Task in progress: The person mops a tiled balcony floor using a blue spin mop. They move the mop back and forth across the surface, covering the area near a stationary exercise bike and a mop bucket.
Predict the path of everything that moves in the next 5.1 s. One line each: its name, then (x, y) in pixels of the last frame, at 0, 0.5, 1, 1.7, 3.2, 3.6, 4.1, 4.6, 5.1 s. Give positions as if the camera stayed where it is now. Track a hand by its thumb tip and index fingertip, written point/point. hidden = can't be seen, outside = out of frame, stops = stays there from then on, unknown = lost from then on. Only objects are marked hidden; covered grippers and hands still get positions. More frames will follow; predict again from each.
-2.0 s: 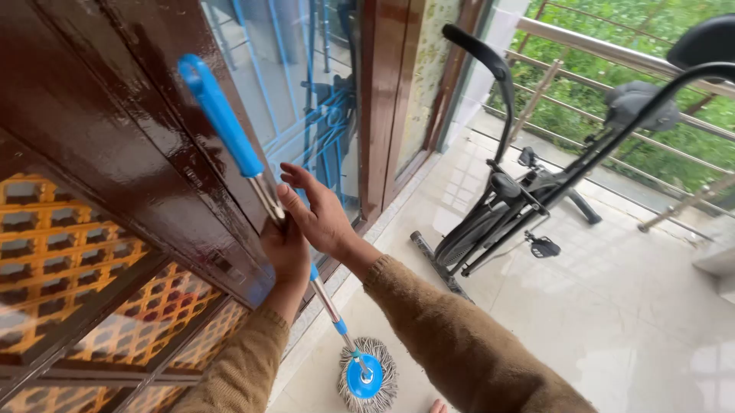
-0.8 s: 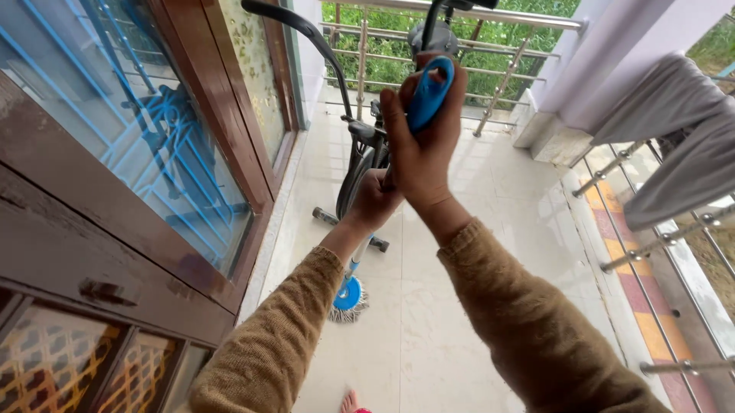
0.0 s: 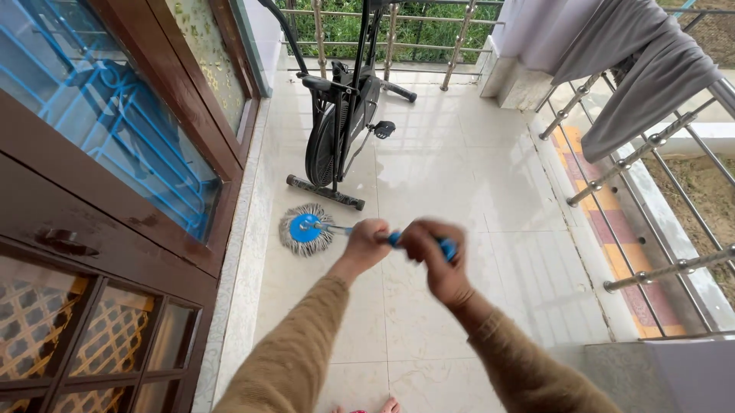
blue spin mop: (335, 231) (353, 272) (391, 233) (434, 203) (564, 210) (588, 243) (598, 194) (633, 187) (649, 186)
left hand: (394, 236)/(383, 242) (381, 317)/(380, 314) (418, 288)/(420, 286) (473, 218)/(475, 222) (586, 246)/(581, 235) (612, 219)/(609, 212) (598, 245)/(601, 240) (678, 181)/(676, 183) (684, 224)/(676, 226)
right hand: (411, 229)/(401, 244) (340, 400)/outside (397, 284)/(402, 307) (469, 204)/(465, 231) (576, 223)/(573, 245) (669, 165)/(669, 201) (626, 218)/(619, 241) (712, 120)/(704, 152) (713, 196)/(705, 220)

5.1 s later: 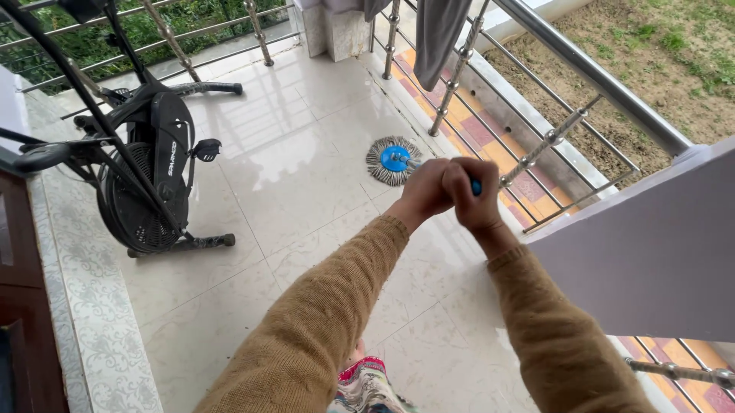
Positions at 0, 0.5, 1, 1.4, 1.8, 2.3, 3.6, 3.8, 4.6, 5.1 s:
blue spin mop: (407, 163) (356, 266) (329, 328) (283, 349) outside outside outside outside outside outside
left hand: (457, 184)/(456, 184) (412, 257)/(410, 251) (390, 321)/(395, 313) (346, 335)/(354, 324) (326, 412)/(326, 383) outside outside outside outside outside
right hand: (450, 165)/(455, 192) (409, 272)/(421, 295) (390, 346)/(400, 362) (337, 372)/(349, 384) outside outside outside outside outside outside

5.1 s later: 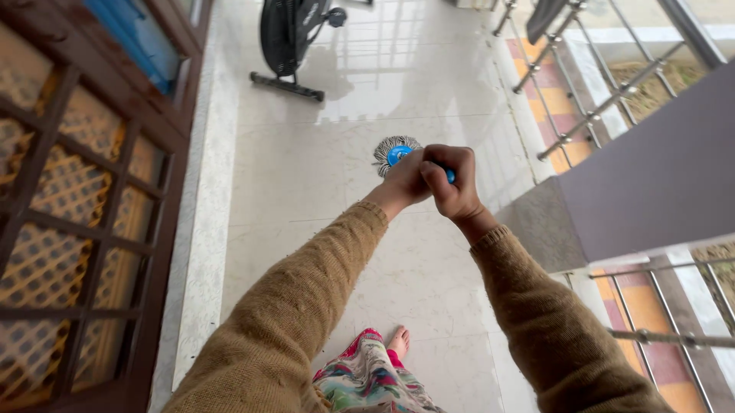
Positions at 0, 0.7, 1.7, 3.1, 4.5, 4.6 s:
blue spin mop: (401, 156) (278, 197) (395, 292) (184, 280) (408, 362) (426, 348)
left hand: (434, 175)/(445, 175) (340, 194)/(332, 203) (450, 267)/(443, 262) (268, 291)/(282, 287) (437, 364)/(443, 357) (449, 365)/(457, 352)
right hand: (425, 164)/(436, 182) (333, 199)/(344, 216) (479, 278)/(485, 308) (234, 346)/(235, 336) outside outside

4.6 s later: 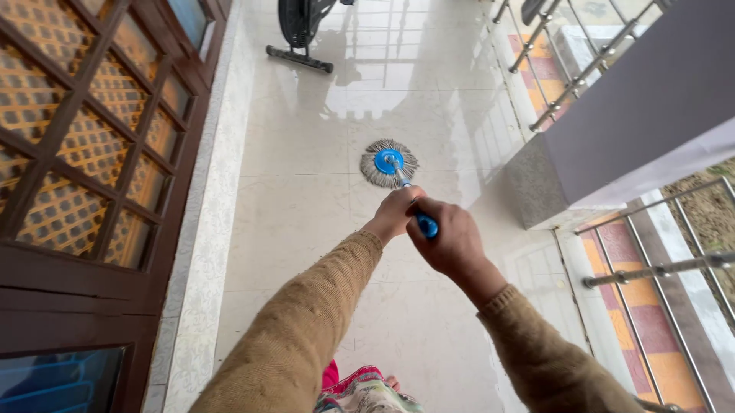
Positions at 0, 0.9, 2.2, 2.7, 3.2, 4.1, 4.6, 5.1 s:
blue spin mop: (397, 171) (496, 158) (600, 173) (679, 239) (638, 227) (516, 225) (446, 210) (377, 195)
left hand: (419, 203)/(427, 201) (513, 209)/(521, 190) (641, 206)/(634, 213) (723, 252)/(708, 256) (645, 259)/(637, 265) (527, 262)/(525, 269) (478, 234)/(479, 232) (427, 214)/(425, 202)
right hand: (409, 219)/(409, 216) (517, 209)/(518, 200) (677, 196)/(674, 189) outside (699, 305)/(691, 290) (576, 319)/(568, 305) (507, 250)/(503, 243) (422, 221)/(421, 206)

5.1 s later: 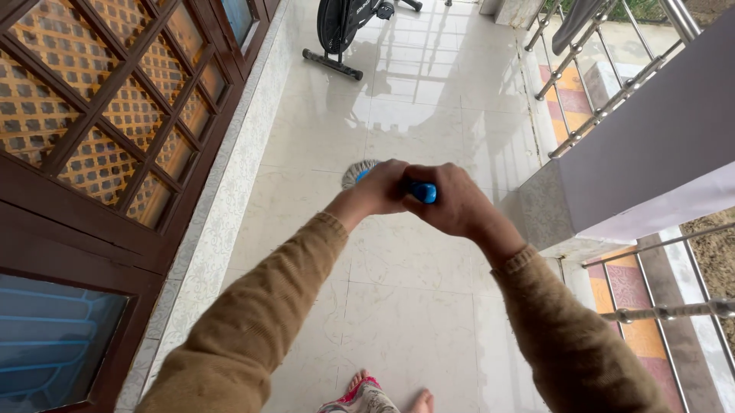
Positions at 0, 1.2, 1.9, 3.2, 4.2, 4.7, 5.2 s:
blue spin mop: (365, 174) (322, 125) (210, 110) (172, 272) (171, 216) (239, 181) (218, 219)
left hand: (410, 201)/(412, 191) (348, 153)/(353, 152) (262, 139)/(272, 135) (254, 286)/(259, 282) (252, 239)/(245, 245) (285, 237)/(294, 214) (297, 238)/(307, 243)
right hand: (399, 199)/(401, 187) (327, 155)/(333, 148) (236, 126)/(243, 122) (185, 341)/(203, 332) (175, 256)/(183, 247) (246, 240)/(249, 232) (250, 230)/(253, 223)

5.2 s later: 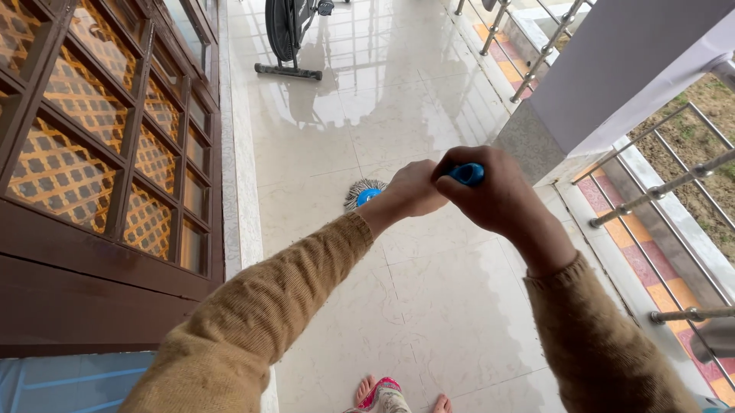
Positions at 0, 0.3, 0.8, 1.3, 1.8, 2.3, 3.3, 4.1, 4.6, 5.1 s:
blue spin mop: (372, 197) (391, 175) (456, 203) (511, 174) (600, 186) (597, 150) (669, 135) outside outside outside
left hand: (444, 192)/(442, 199) (425, 207)/(429, 198) (519, 211)/(513, 217) (516, 222)/(517, 202) (627, 201)/(616, 200) (619, 189)/(613, 184) (715, 162)/(700, 166) outside outside outside
right hand: (438, 184)/(434, 179) (414, 214)/(414, 207) (532, 214)/(525, 205) (546, 231)/(549, 225) (670, 202)/(665, 194) (657, 191)/(650, 182) outside outside outside outside

